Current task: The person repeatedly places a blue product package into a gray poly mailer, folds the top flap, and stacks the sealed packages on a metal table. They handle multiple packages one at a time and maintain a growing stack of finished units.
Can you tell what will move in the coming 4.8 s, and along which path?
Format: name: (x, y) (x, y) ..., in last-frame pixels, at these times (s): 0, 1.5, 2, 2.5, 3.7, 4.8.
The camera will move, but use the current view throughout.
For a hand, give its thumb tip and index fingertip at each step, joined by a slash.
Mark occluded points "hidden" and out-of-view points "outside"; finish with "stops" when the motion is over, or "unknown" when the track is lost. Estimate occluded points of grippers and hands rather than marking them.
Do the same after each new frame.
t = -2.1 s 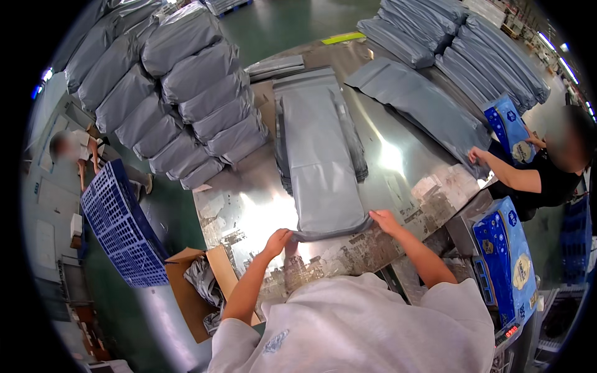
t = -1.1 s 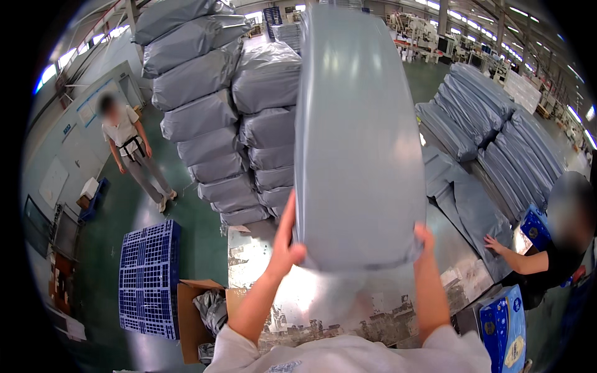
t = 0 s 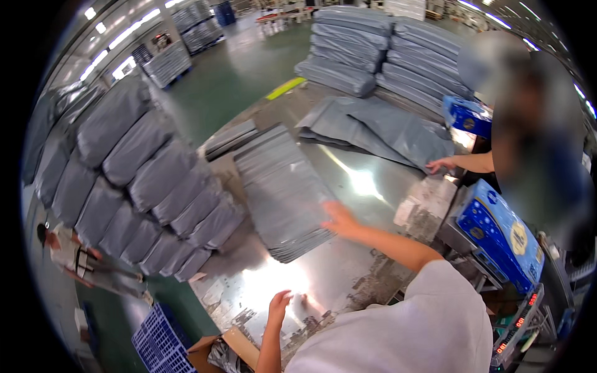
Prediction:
blue tissue pack: (502, 235) (408, 182) (390, 178) (379, 197) (335, 284) (335, 284)
left hand: (288, 296)/(289, 290) (378, 207)/(377, 207) (360, 212)/(348, 203) (366, 241)/(362, 238) (295, 316)/(297, 313) (279, 243)/(275, 242)
right hand: (329, 221)/(328, 201) (429, 174)/(432, 164) (408, 172)/(410, 165) (420, 192)/(430, 201) (371, 275)/(376, 283) (333, 215)/(334, 215)

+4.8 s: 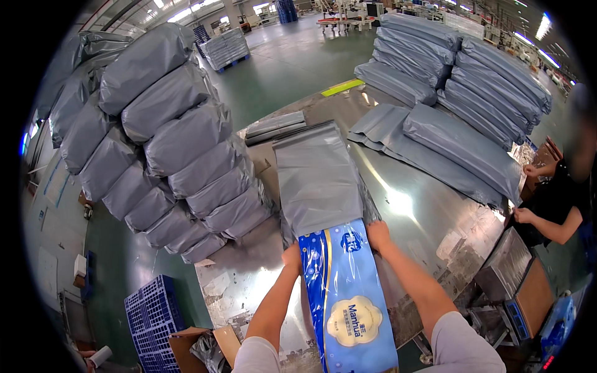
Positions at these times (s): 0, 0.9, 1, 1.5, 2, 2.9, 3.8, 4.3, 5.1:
gray poly mailer package: (319, 185) (342, 246) (340, 250) (337, 265) (339, 267) (340, 260) (338, 260) (338, 263) (336, 246)
left hand: (303, 249)/(299, 247) (318, 339)/(316, 338) (321, 336)/(313, 341) (373, 346)/(372, 341) (379, 349)/(376, 345) outside (304, 354)/(319, 349) (319, 344)/(334, 337) (298, 332)/(303, 326)
right hand: (371, 232)/(371, 231) (398, 323)/(399, 316) (394, 321)/(401, 319) (390, 339)/(390, 342) (390, 337)/(391, 337) (398, 341)/(395, 337) (404, 333)/(392, 331) (390, 333)/(381, 332) (401, 309)/(399, 308)

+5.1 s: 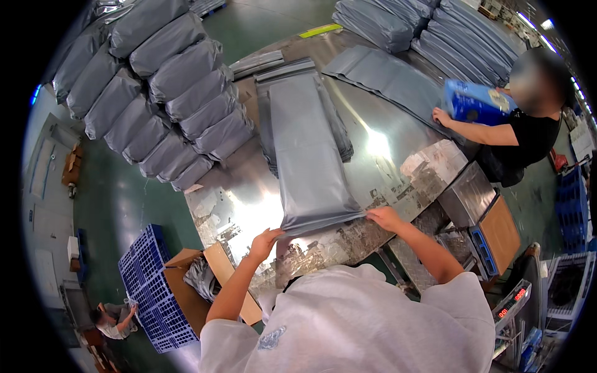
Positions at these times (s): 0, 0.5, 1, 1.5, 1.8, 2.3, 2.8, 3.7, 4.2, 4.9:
gray poly mailer package: (308, 154) (307, 147) (297, 129) outside outside outside stops
left hand: (278, 237)/(282, 232) (280, 200)/(284, 200) (277, 182)/(265, 166) (212, 192)/(180, 166) (242, 201)/(226, 183) (265, 214)/(260, 202) (290, 244)/(294, 236) (318, 256)/(322, 250) unknown
right hand: (369, 215)/(366, 215) (343, 188)/(343, 187) (350, 180)/(340, 176) outside outside outside (329, 211)/(330, 218) (365, 225)/(358, 235) (365, 228)/(358, 237) (358, 230)/(351, 237)

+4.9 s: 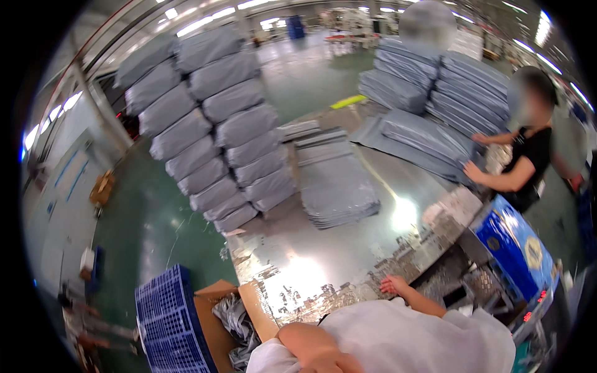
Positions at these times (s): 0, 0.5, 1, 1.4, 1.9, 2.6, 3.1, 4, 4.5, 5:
blue tissue pack: (516, 247) (516, 247) (514, 243) (422, 214) (387, 241) (361, 255) stops
gray poly mailer package: (336, 180) (336, 180) (336, 180) (336, 180) (336, 180) (339, 176) (342, 168) (341, 168) (336, 175) (361, 241)
left hand: outside outside/(488, 370) (378, 287)/(385, 279) (379, 275)/(383, 267) (371, 264)/(363, 262) (317, 217)/(316, 207) (315, 206)/(313, 203) (317, 204)/(316, 200) (320, 222)/(320, 224) (345, 323)/(342, 322)
right hand: (390, 275)/(384, 283) (443, 242)/(442, 236) (475, 230)/(476, 231) (376, 204)/(376, 202) (395, 224)/(400, 216) (367, 198)/(366, 197) (373, 200)/(373, 197) (374, 196)/(374, 194) (375, 211)/(377, 213) (404, 316)/(407, 314)

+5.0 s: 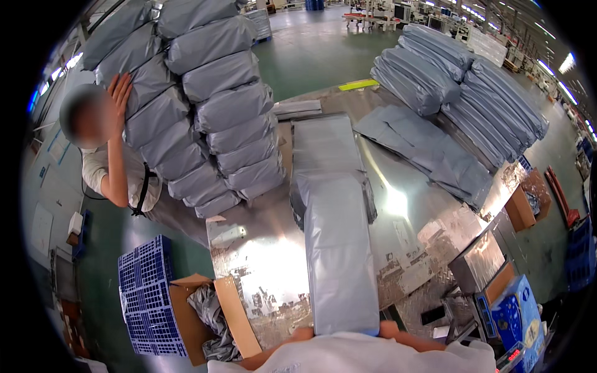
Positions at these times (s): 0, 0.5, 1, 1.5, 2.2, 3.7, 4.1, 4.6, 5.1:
gray poly mailer package: (340, 252) (331, 224) (332, 223) (330, 227) (332, 230) (324, 205) (310, 264) (302, 294) (241, 288)
left hand: (315, 334)/(313, 331) (301, 322)/(296, 330) (365, 300)/(365, 296) (359, 305)/(358, 302) (242, 312)/(241, 306) (308, 249)/(306, 242) (295, 298)/(295, 285) (285, 318)/(292, 309) (263, 354)/(252, 330)
right hand: (376, 332)/(380, 329) (377, 312)/(389, 316) (368, 300)/(366, 302) (369, 303)/(369, 306) (389, 293)/(386, 284) (359, 248)/(354, 250) (357, 290)/(350, 288) (351, 310)/(344, 306) (328, 338)/(323, 309)

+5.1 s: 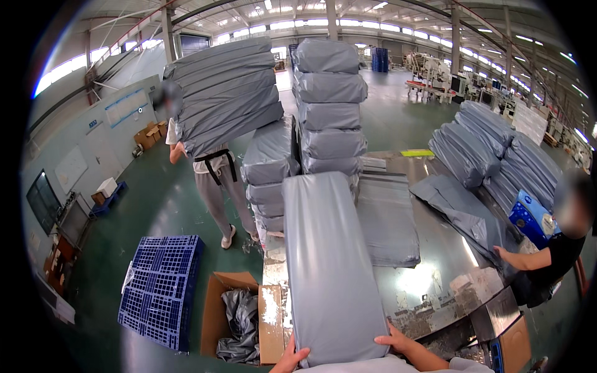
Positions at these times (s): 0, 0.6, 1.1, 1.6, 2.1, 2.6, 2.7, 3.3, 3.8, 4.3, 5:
gray poly mailer package: (331, 270) (260, 123) (269, 126) (296, 128) stops
blue tissue pack: hidden hidden hidden (535, 352) (532, 340) (523, 304) (516, 287) (456, 240) (456, 248) (457, 247) (386, 285)
flat empty gray poly mailer: (387, 222) (387, 222) (387, 222) (387, 222) (387, 222) (391, 217) (391, 218) (389, 213) (403, 203) (395, 209) (395, 209)
left hand: (309, 347)/(300, 327) (229, 155)/(241, 158) (262, 167)/(250, 161) (292, 277)/(290, 270) (344, 279)/(347, 271) (355, 239)/(353, 230) (356, 232)/(353, 223) (366, 224)/(357, 215) (393, 255)/(389, 251) (424, 276)/(423, 278) (343, 318)/(345, 319)
right hand: (377, 339)/(374, 319) (290, 146)/(287, 147) (289, 161)/(296, 156) (362, 291)/(365, 280) (497, 327)/(502, 320) (491, 301)/(492, 302) (478, 294)/(479, 294) (465, 237)/(467, 241) (463, 257)/(457, 260) (466, 266)/(457, 268) (400, 318)/(400, 317)

